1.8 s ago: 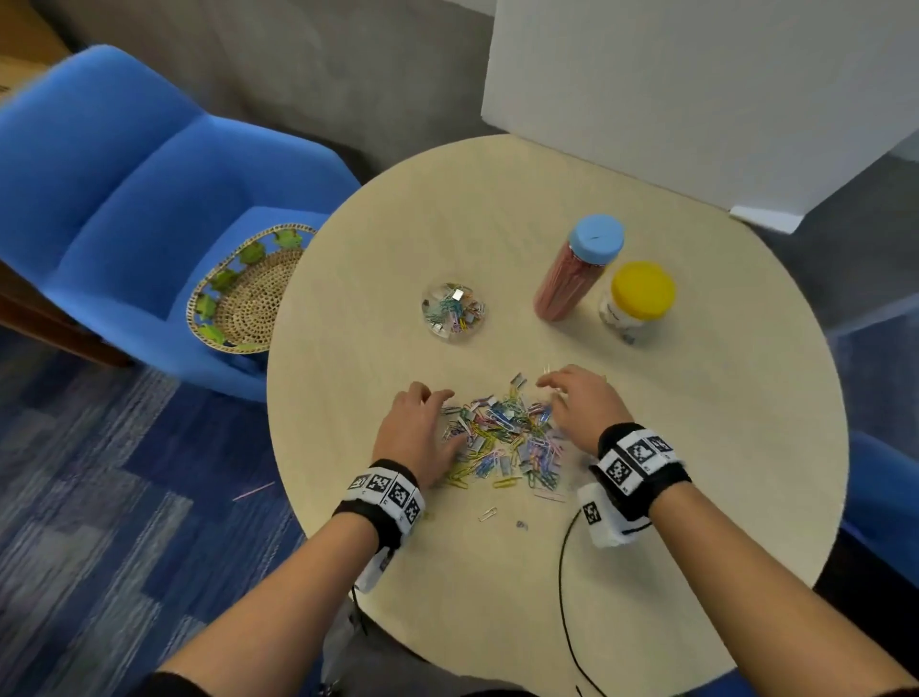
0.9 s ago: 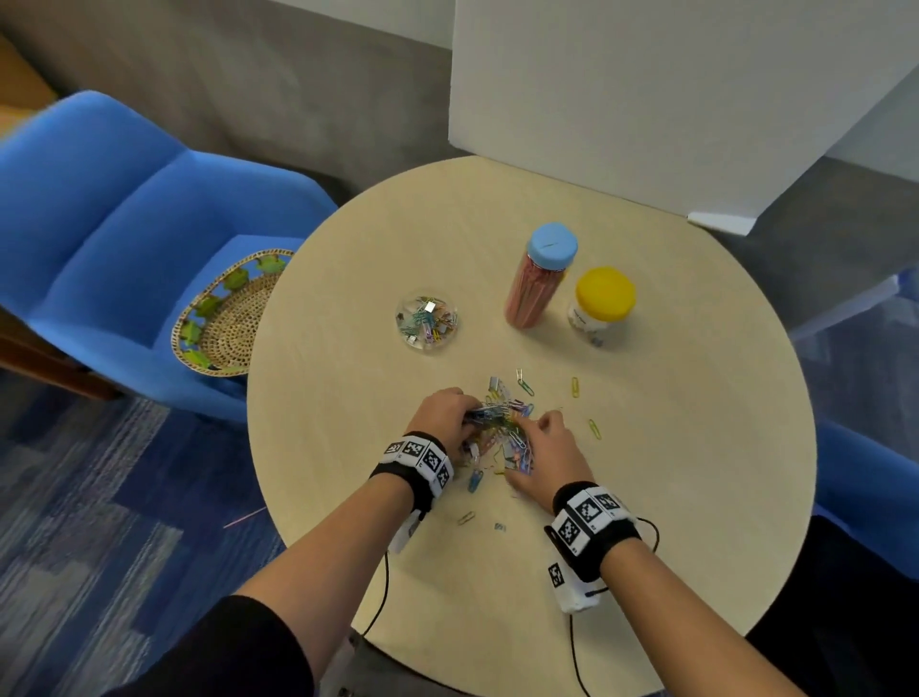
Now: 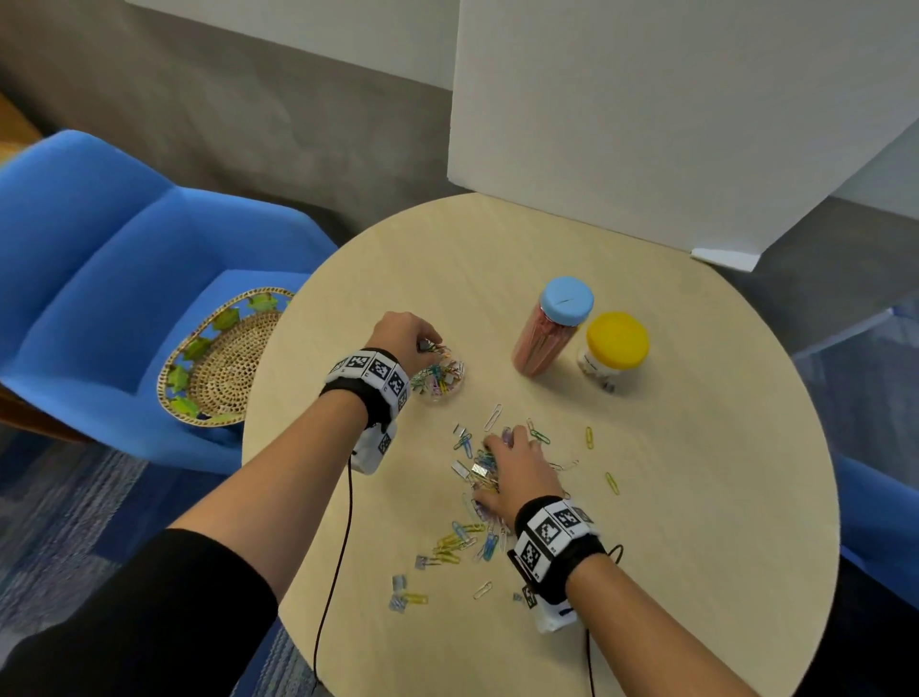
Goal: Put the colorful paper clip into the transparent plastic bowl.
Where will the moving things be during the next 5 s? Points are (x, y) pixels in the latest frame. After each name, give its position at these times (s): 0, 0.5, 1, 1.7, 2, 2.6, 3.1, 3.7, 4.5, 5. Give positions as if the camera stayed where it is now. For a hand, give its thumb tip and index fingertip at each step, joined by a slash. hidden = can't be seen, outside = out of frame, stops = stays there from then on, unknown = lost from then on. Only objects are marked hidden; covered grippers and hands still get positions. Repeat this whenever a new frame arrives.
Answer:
pile of colorful paper clips: (478, 481) (493, 487) (502, 500) (507, 497) (520, 495) (490, 508) (480, 506) (469, 526) (500, 513) (509, 514)
left hand: (440, 353)/(438, 340) (410, 356)/(442, 358) (412, 429)/(419, 425) (505, 511)/(493, 443) (500, 481)/(494, 468) (460, 411)/(457, 405) (432, 342)/(424, 337) (427, 380)/(435, 361) (392, 415)/(400, 405) (503, 542)/(500, 466)
right hand: (476, 489)/(487, 444) (497, 466)/(493, 452) (446, 361)/(447, 346) (532, 442)/(489, 413) (571, 458)/(536, 418) (498, 479)/(509, 435) (499, 468)/(492, 457) (485, 487)/(467, 477) (441, 370)/(440, 361) (522, 396)/(507, 388)

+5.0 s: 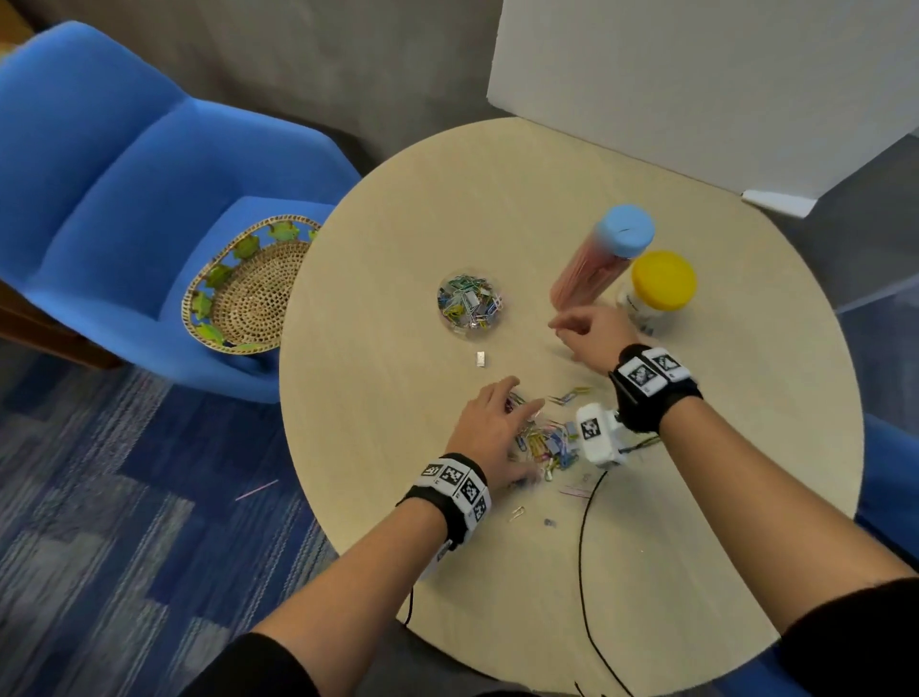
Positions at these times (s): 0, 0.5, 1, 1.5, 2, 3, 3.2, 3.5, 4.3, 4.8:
pile of colorful paper clips: (546, 446) (562, 444) (512, 448) (513, 440) (513, 437) (506, 447) (505, 450) (514, 437) (510, 443) (506, 450)
left hand: (539, 472)/(537, 400) (543, 440)/(540, 429) (512, 379)/(501, 368) (480, 269)/(472, 263) (480, 277)/(480, 279) (486, 314)/(488, 313) (487, 334)/(487, 329) (517, 457)/(502, 392) (498, 430)/(499, 408) (490, 413)/(487, 411)
right hand: (563, 332)/(549, 324) (581, 478)/(576, 411) (528, 430)/(527, 411) (541, 406)/(530, 391) (538, 401)/(531, 395) (507, 413)/(515, 384) (520, 407)/(512, 408) (534, 389)/(535, 383) (485, 281)/(469, 279) (502, 323)/(506, 306)

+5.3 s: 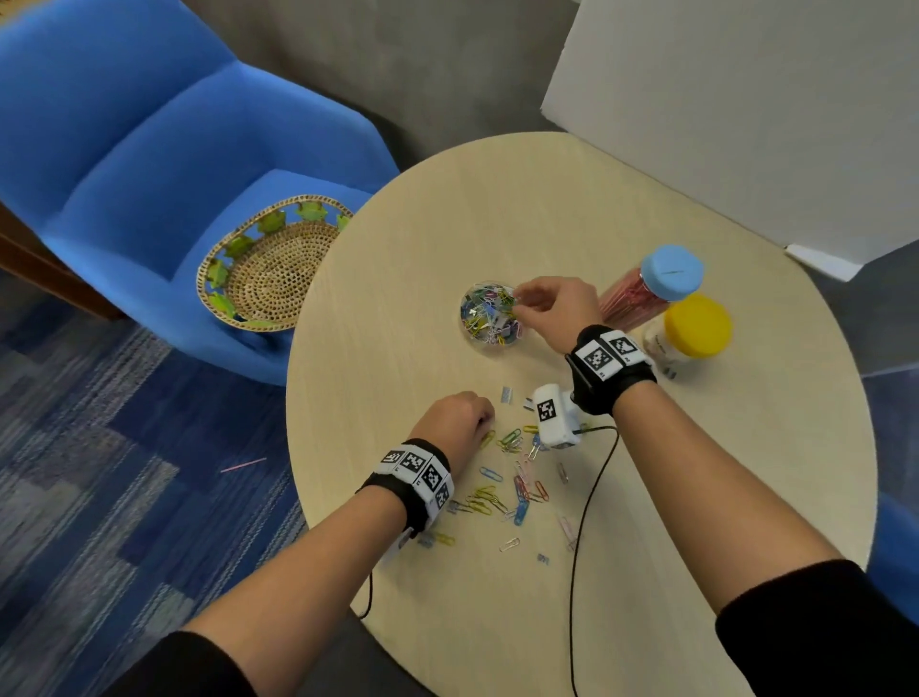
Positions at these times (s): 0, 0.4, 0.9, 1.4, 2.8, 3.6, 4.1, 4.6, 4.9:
pile of colorful paper clips: (510, 471) (519, 461) (534, 463) (522, 459) (502, 464) (515, 475) (533, 477) stops
left hand: (488, 413)/(492, 407) (504, 417)/(524, 393) (528, 484)/(519, 424) (514, 440)/(506, 433) (482, 304)/(479, 299) (490, 508)/(476, 404) (495, 443)/(499, 438) (485, 424)/(486, 422) (489, 420)/(490, 416)
right hand: (517, 309)/(513, 297) (550, 425)/(522, 387) (570, 455)/(543, 419) (532, 449)/(534, 439) (494, 457)/(483, 413) (532, 424)/(535, 424) (519, 303)/(521, 297) (533, 302)/(521, 284) (657, 455)/(649, 433)

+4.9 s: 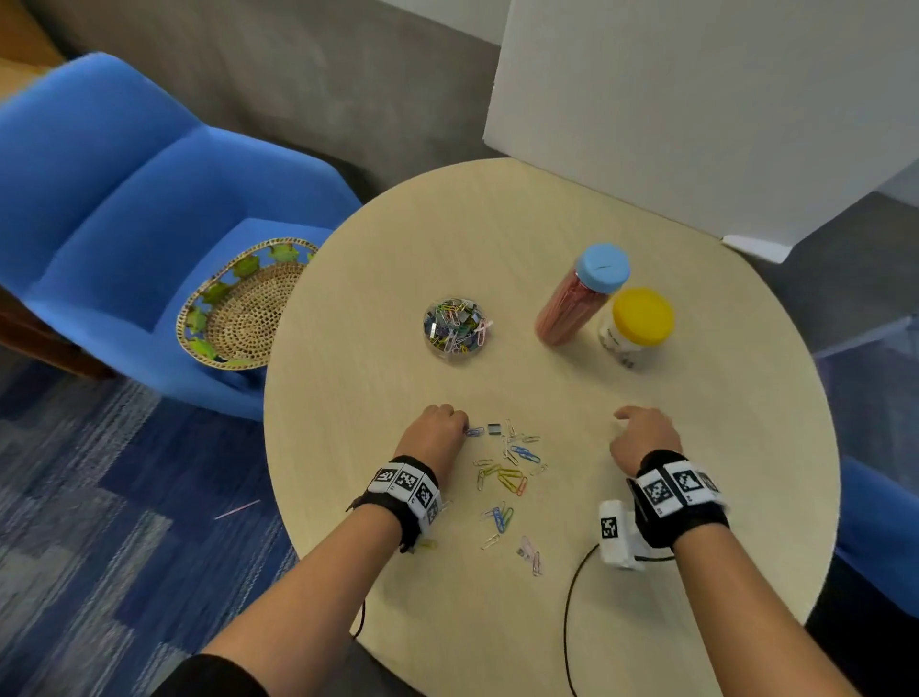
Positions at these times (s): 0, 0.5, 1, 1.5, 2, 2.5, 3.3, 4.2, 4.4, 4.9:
pile of colorful paper clips: (507, 467) (501, 470) (501, 473) (501, 465) (488, 472) (500, 475) (481, 460) (481, 454) stops
left hand: (461, 425)/(462, 422) (472, 478)/(452, 468) (426, 558)/(397, 534) (478, 471)/(459, 419) (503, 529)/(459, 437) (488, 472)/(485, 454) (466, 318)/(460, 312) (460, 301)/(464, 302) (459, 297)/(460, 295) (486, 460)/(465, 420)
right hand: (622, 440)/(614, 421) (578, 486)/(559, 465) (506, 549)/(519, 563) (551, 472)/(534, 442) (524, 469)/(484, 422) (487, 506)/(508, 440) (504, 458)/(493, 453) (511, 456)/(498, 457) (509, 449)/(507, 443) (473, 312)/(477, 303)

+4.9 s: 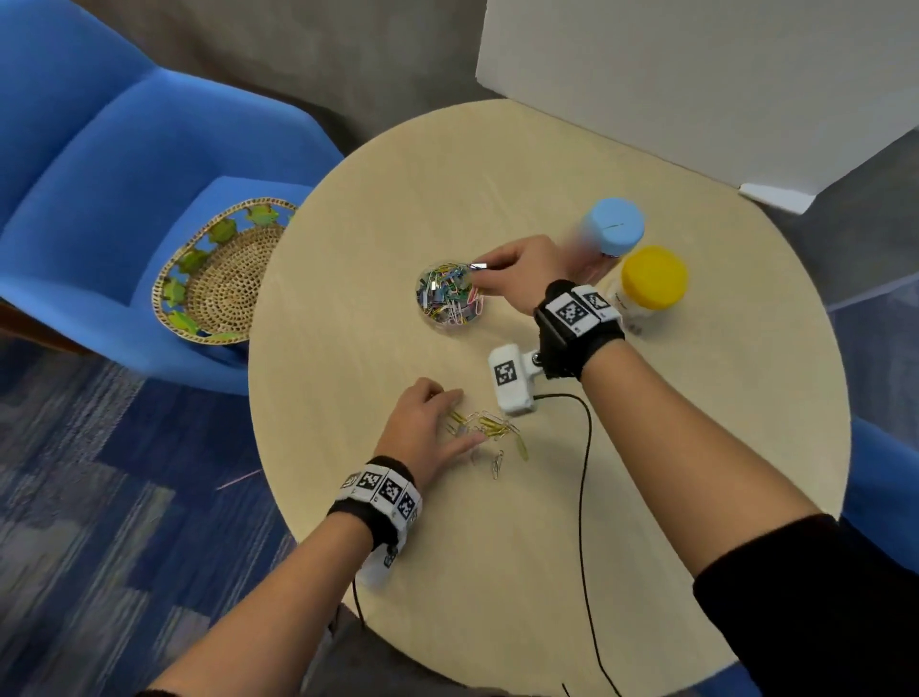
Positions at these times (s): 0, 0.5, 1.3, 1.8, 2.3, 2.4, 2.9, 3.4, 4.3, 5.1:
pile of colorful paper clips: (485, 430) (498, 434) (502, 430) (478, 431) (486, 435) (493, 435) (484, 427) (465, 430) (450, 290) (497, 409)
small gray binder clip: (633, 328) (633, 328) (640, 326) (502, 401) hidden hidden hidden hidden hidden hidden
left hand: (486, 438)/(463, 395) (489, 451)/(501, 411) (480, 421)/(476, 413) (437, 377)/(423, 336) (488, 485)/(479, 405) (485, 466)/(476, 388) (479, 419)/(482, 413) (445, 334)/(449, 337) (436, 306)/(438, 296) (475, 448)/(464, 370)
right hand: (468, 280)/(472, 270) (438, 274)/(447, 279) (644, 361)/(631, 325) (528, 432)/(498, 402) (509, 443)/(496, 403) (506, 460)/(516, 400) (481, 438)/(483, 408) (502, 410)/(488, 411) (465, 271)/(464, 261) (527, 364)/(499, 355)

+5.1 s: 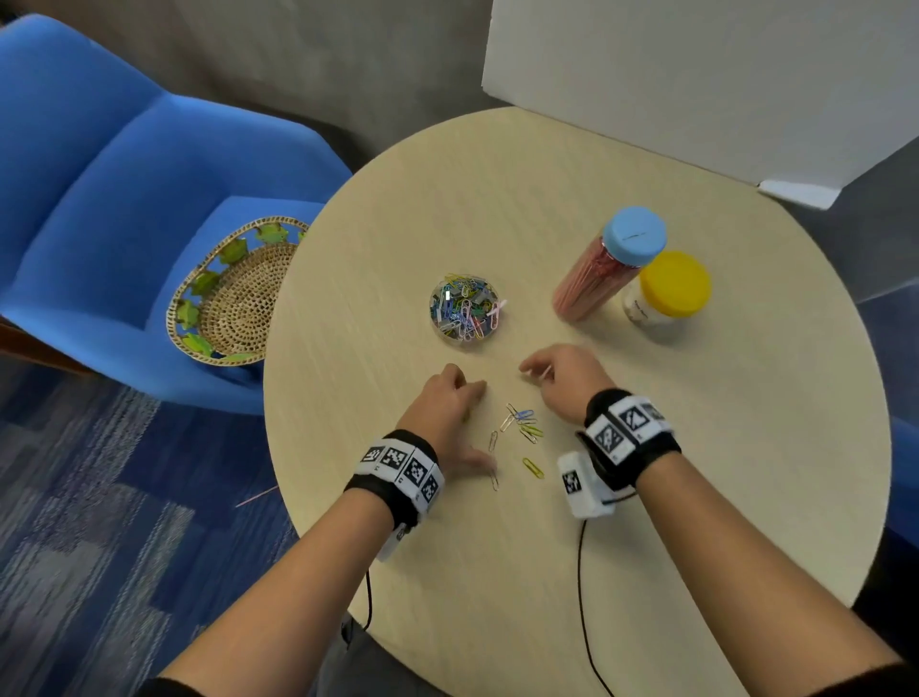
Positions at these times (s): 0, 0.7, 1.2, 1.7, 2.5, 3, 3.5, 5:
pile of colorful paper clips: (518, 427) (519, 455) (517, 448) (514, 448) (470, 307) stops
left hand: (498, 469)/(482, 387) (503, 458)/(501, 427) (510, 446)/(511, 443) (503, 446)/(498, 445) (440, 298)/(440, 297) (444, 296)/(443, 290) (411, 324)/(424, 312) (405, 352)/(420, 302)
right hand: (548, 379)/(518, 370) (526, 496)/(537, 433) (513, 454)/(518, 426) (518, 456)/(514, 453) (502, 318)/(497, 312) (485, 309)/(483, 300) (555, 376)/(535, 371) (461, 480)/(461, 478)

